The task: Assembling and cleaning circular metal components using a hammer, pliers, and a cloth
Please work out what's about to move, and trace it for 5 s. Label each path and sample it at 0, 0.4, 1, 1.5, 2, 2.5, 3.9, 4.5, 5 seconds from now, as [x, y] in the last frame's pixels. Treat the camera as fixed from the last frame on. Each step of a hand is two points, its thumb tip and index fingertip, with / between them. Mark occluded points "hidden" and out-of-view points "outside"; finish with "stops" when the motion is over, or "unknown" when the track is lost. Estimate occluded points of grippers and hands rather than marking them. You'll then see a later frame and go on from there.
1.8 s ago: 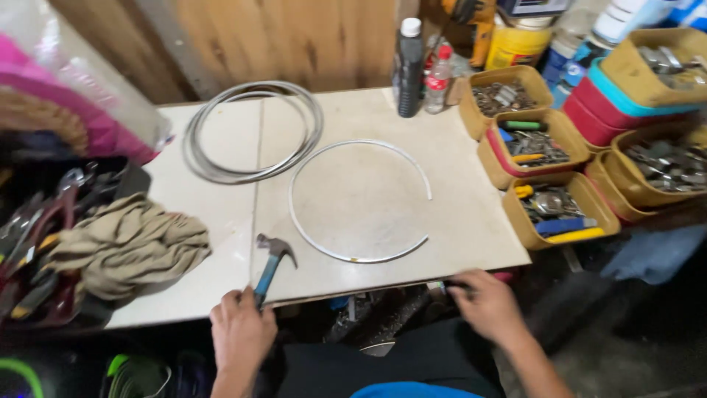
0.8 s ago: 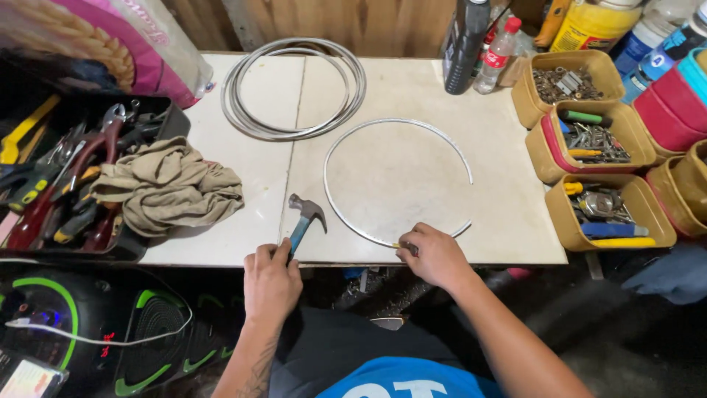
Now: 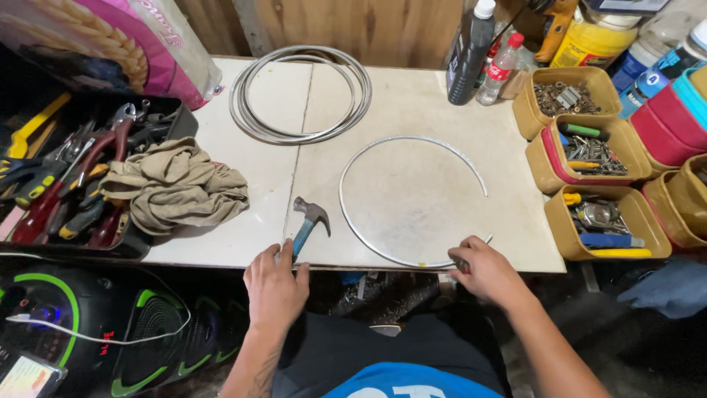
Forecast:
open silver metal ring: [414, 202] [428, 210] [424, 224] [426, 237] [425, 250] [421, 245] [473, 153] [429, 186] [429, 185]
short red-handled screwdriver: [461, 264] [491, 276] [575, 284] [511, 303] [507, 317] [501, 313] [494, 238] [466, 236] [411, 220]
left hand: [304, 267]/[288, 241] [335, 274]/[330, 258] [389, 271]/[370, 246] [363, 278]/[373, 270] [362, 276]/[372, 268] [348, 270]/[355, 257] [321, 272]/[306, 246] [316, 268]/[306, 248] [334, 252]/[324, 228]
right hand: [453, 276]/[450, 255] [475, 271]/[477, 264] [548, 275]/[550, 266] [508, 278]/[504, 279] [501, 286]/[496, 291] [501, 288]/[496, 286] [474, 241]/[477, 226] [464, 249]/[453, 222] [406, 229]/[418, 202]

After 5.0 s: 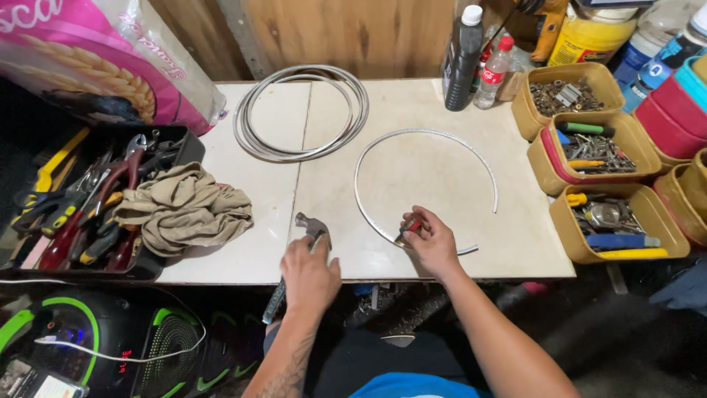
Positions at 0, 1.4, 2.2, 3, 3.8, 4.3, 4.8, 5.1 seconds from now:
blue-handled claw hammer: [296, 260] [297, 261] [287, 258] [361, 255] [388, 258] [367, 264] stops
open silver metal ring: [426, 191] [417, 193] stops
short red-handled screwdriver: [411, 227] [428, 245] [420, 239] [415, 241] [420, 242] stops
left hand: [335, 262]/[325, 239] [396, 250]/[394, 246] [286, 273]/[277, 255] [366, 265]/[364, 242] [387, 281]/[391, 250] [363, 289]/[363, 261] stops
right hand: [406, 236]/[417, 208] [418, 256]/[425, 234] [414, 251]/[417, 231] [407, 255]/[408, 231] [405, 252]/[403, 233] [409, 244]/[408, 234] stops

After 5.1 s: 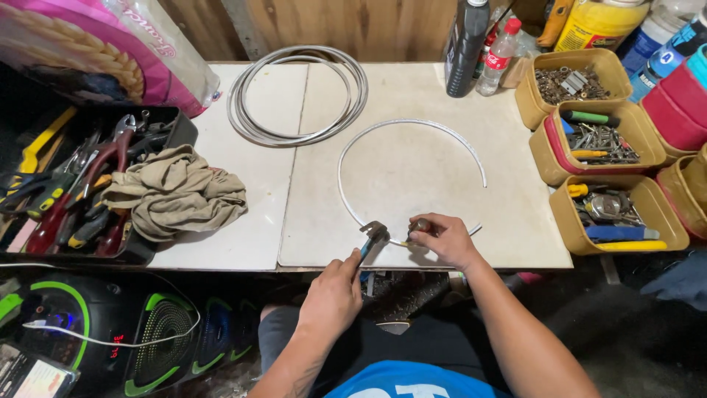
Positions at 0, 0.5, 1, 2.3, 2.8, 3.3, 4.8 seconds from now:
blue-handled claw hammer: [363, 252] [365, 247] [380, 238] [359, 249] stops
left hand: [357, 276]/[359, 249] [362, 270]/[361, 244] [373, 268]/[375, 235] [353, 270]/[352, 250] stops
right hand: [412, 236]/[411, 223] [404, 243]/[403, 226] [404, 242]/[405, 234] [415, 231]/[414, 223] [423, 238]/[418, 226] [416, 248]/[414, 238] [419, 235]/[420, 229]

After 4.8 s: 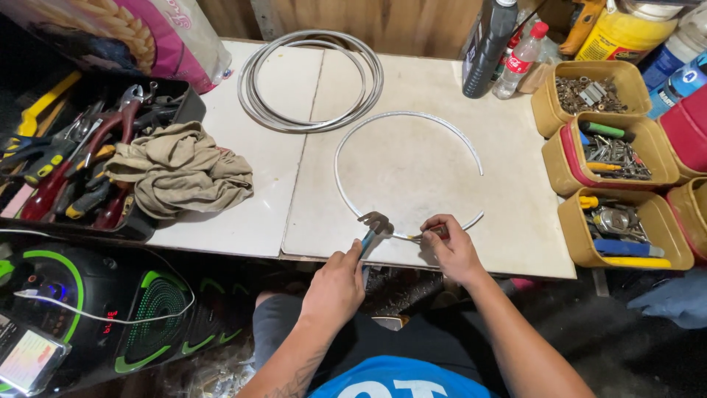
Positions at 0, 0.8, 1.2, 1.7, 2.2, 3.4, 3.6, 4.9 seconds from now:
blue-handled claw hammer: [365, 243] [364, 243] [364, 243] [365, 244] [365, 242] [368, 240] [400, 225] [365, 247]
short red-handled screwdriver: [433, 232] [434, 231] [433, 232] [432, 229] [424, 226] [413, 224] [413, 226] [434, 230]
left hand: [359, 267]/[357, 241] [359, 267]/[358, 241] [359, 267]/[357, 241] [359, 267]/[356, 241] [360, 263]/[359, 243] [361, 257]/[361, 234] [388, 247]/[394, 216] [356, 270]/[356, 245]
right hand: [427, 232]/[428, 226] [427, 232]/[429, 225] [426, 232]/[428, 224] [425, 230]/[427, 224] [413, 233]/[417, 225] [404, 240]/[401, 218] [404, 241]/[401, 219] [425, 240]/[427, 224]

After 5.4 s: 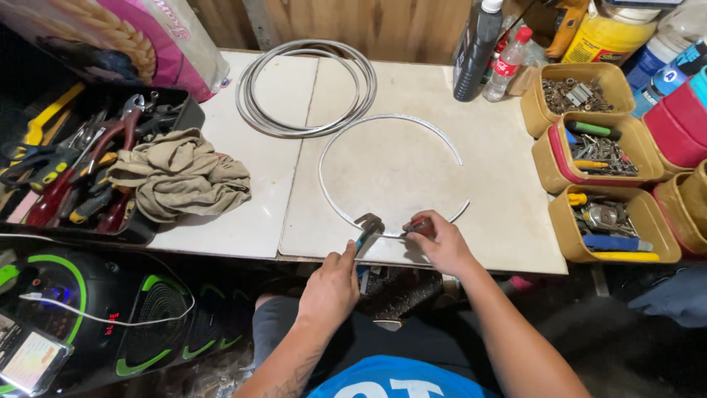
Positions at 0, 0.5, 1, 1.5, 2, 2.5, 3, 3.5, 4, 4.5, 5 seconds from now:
blue-handled claw hammer: [359, 244] [358, 244] [359, 243] [323, 240] [288, 231] stops
open silver metal ring: [392, 176] [392, 176] [392, 176] [392, 176] [400, 176] [459, 287] [445, 283] [438, 281] [357, 89] [310, 168] [319, 184]
short red-handled screwdriver: [418, 227] [453, 222] [434, 227] [490, 217] [465, 223] [567, 343] [606, 365] [506, 345] [480, 304] hidden hidden
left hand: [353, 266]/[353, 243] [351, 268]/[351, 241] [352, 268]/[351, 241] [318, 257]/[319, 236] [372, 248]/[373, 216] [428, 366]/[433, 357] [367, 232]/[367, 227] [354, 242]/[355, 235] [315, 186]/[317, 166] [326, 234]/[329, 218] [378, 234]/[363, 216]
right hand: [407, 237]/[410, 221] [447, 228]/[449, 217] [429, 235]/[428, 226] [480, 221]/[482, 213] [472, 241]/[458, 214] [570, 366]/[547, 326] [598, 383]/[582, 344] [494, 356]/[479, 323] [470, 311]/[466, 294] [454, 255]/[438, 224] [518, 281]/[516, 263]

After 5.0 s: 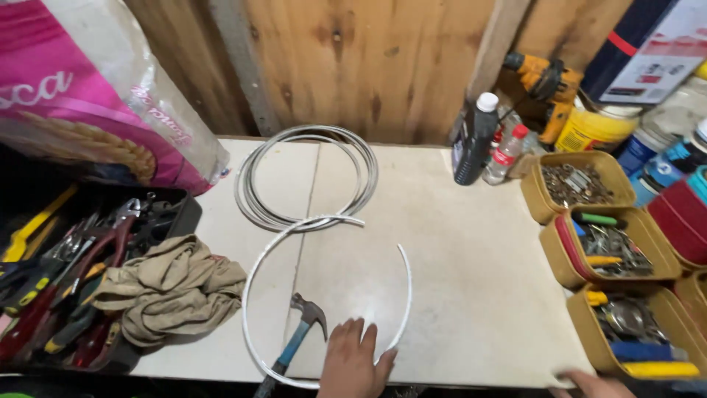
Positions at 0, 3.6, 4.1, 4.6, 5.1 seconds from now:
blue-handled claw hammer: [292, 346] [292, 346] [292, 346] [298, 337] [304, 333]
open silver metal ring: [327, 302] [448, 274] stops
left hand: [392, 350]/[374, 327] [266, 320]/[273, 294] outside [280, 387]/[274, 355] [256, 326]/[227, 292]

